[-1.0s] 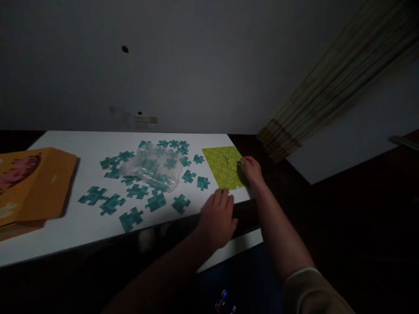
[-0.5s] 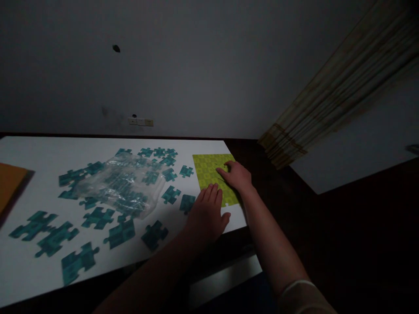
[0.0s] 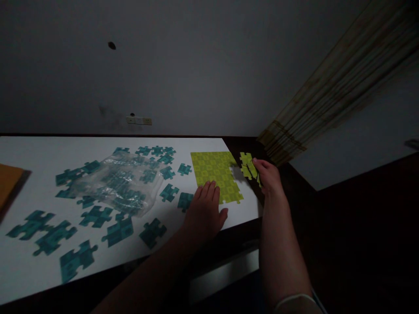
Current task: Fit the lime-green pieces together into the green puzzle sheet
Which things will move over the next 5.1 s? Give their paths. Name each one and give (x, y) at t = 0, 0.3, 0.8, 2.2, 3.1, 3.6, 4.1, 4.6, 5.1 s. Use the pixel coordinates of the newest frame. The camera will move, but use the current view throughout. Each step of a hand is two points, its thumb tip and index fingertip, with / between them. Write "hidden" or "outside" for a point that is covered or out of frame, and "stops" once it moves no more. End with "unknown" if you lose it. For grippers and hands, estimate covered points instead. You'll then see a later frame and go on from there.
lime-green puzzle piece: (247, 165) (223, 178) hidden hidden (225, 166) (216, 166) (222, 174) (221, 176) (221, 167)
lime-green puzzle piece: hidden hidden hidden (183, 168) (201, 169) (198, 176) (197, 176) (194, 162) hidden
lime-green puzzle piece: (255, 174) (219, 189) (207, 189) (190, 193) (190, 193) (190, 193) (190, 193) (190, 193) (198, 191)
left hand: (225, 208)/(219, 189) (221, 200)/(212, 175) (204, 197)/(199, 180) (183, 172)/(185, 163) (199, 167)/(202, 164) (202, 180)/(199, 174) (198, 183)/(193, 168) (197, 169)/(196, 156) (201, 192)/(202, 180)
right hand: (251, 159)/(251, 163) (217, 173)/(219, 175) unknown

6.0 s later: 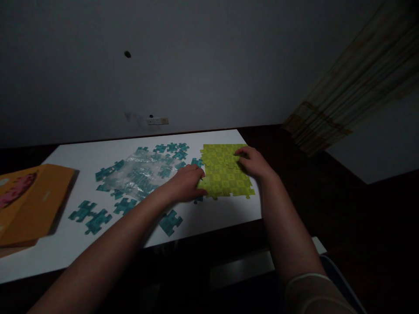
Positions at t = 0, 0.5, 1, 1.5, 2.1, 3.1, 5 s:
lime-green puzzle piece: (238, 158) (234, 159) (240, 153) (238, 153) (235, 153) (246, 150) (251, 151)
lime-green puzzle piece: (206, 182) (218, 178) hidden hidden hidden hidden hidden
left hand: (204, 190)/(203, 181) (220, 182)/(223, 177) (219, 168)/(216, 161) (214, 164)/(211, 155) (209, 155)/(209, 149) (220, 160)/(217, 161) (232, 159)/(230, 149)
right hand: (238, 160)/(234, 155) (233, 164)/(233, 153) (246, 148)/(249, 142) unknown

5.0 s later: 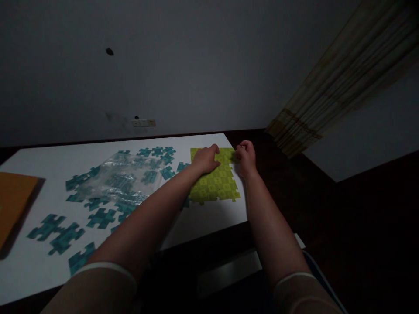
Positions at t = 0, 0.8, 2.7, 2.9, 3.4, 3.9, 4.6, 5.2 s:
lime-green puzzle piece: (236, 155) (230, 149) (217, 156) (222, 152) (218, 159) (222, 161) (221, 159) (224, 157)
left hand: (219, 163)/(217, 153) (201, 162)/(195, 156) (207, 166)/(203, 162) (205, 176)/(202, 167) (214, 159)/(214, 158) (213, 184)/(212, 176) unknown
right hand: (236, 148)/(239, 146) (230, 146)/(236, 151) (222, 151)/(224, 149) (227, 148)/(231, 146) (219, 152)/(219, 150) (221, 149)/(221, 149) (223, 148)/(223, 148) (226, 145)/(227, 145)

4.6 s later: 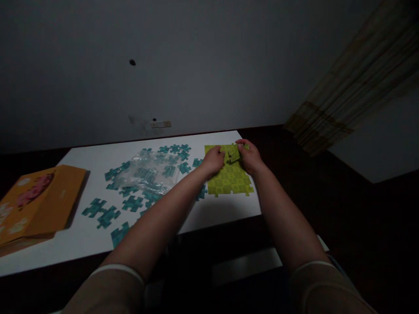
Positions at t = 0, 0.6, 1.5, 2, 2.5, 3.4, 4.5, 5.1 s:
lime-green puzzle piece: (234, 154) (237, 153) (227, 156) stops
right hand: (236, 144)/(236, 144) (238, 141)/(240, 141) (232, 147)/(234, 144) (260, 140)/(261, 139) (254, 164)/(250, 162) (261, 176)/(255, 171) (261, 186)/(257, 181) (263, 185)/(257, 182)

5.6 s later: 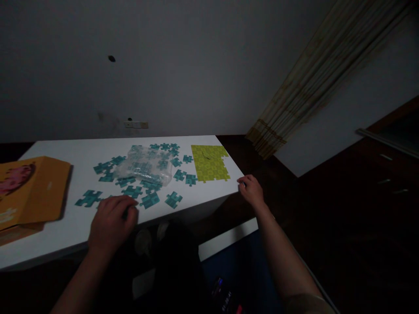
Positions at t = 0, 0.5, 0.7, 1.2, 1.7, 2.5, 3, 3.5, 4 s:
lime-green puzzle piece: (208, 154) (208, 154) (208, 154) (208, 154) (208, 155) (204, 161) (201, 169) (208, 163) (212, 163)
left hand: (133, 205)/(137, 204) (132, 206)/(136, 205) (132, 206)/(136, 205) (132, 206)/(136, 205) (131, 206)/(137, 205) (132, 207)/(138, 206) (131, 207)/(137, 207) (130, 207)/(136, 205) (200, 200)/(198, 183)
right hand: (242, 185)/(237, 182) (232, 188)/(227, 186) (230, 188)/(225, 187) (214, 190)/(208, 188) (207, 156)/(209, 151) (206, 165)/(203, 156) (204, 176)/(201, 169) (208, 170)/(207, 163) (209, 168)/(213, 161)

